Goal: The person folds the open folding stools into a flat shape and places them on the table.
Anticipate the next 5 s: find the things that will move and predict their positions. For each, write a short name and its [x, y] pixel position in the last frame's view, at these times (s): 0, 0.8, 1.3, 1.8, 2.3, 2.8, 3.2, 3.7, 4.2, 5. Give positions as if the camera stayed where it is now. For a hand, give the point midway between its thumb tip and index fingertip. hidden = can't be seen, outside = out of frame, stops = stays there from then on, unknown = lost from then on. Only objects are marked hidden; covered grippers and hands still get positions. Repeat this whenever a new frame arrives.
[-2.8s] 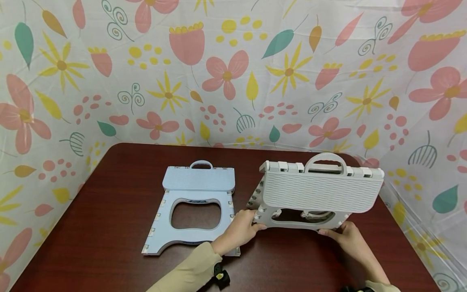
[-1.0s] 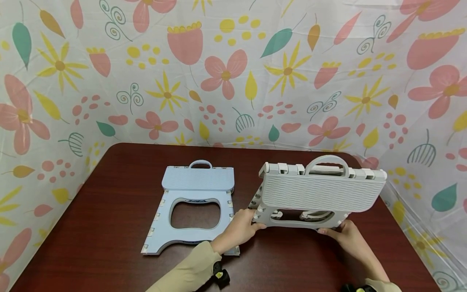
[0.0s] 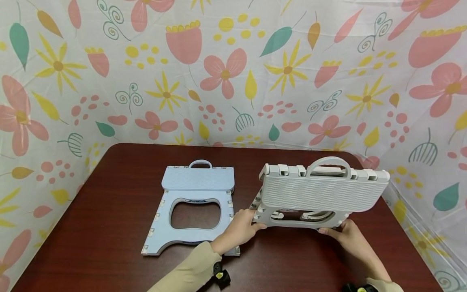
left hand: [275, 223] [275, 224] [275, 223] [271, 222] [264, 218] [266, 210] [268, 213] [268, 216] stops
right hand: [327, 227] [326, 225] [327, 226] [327, 227] [335, 226] [338, 221] [332, 219] stops

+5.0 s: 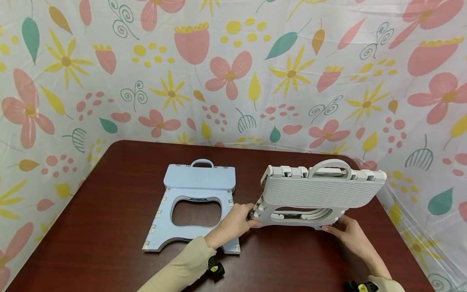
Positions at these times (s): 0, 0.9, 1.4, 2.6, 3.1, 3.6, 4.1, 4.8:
white folding stool: [316, 195] [316, 195] [316, 195] [313, 191] [311, 190] stops

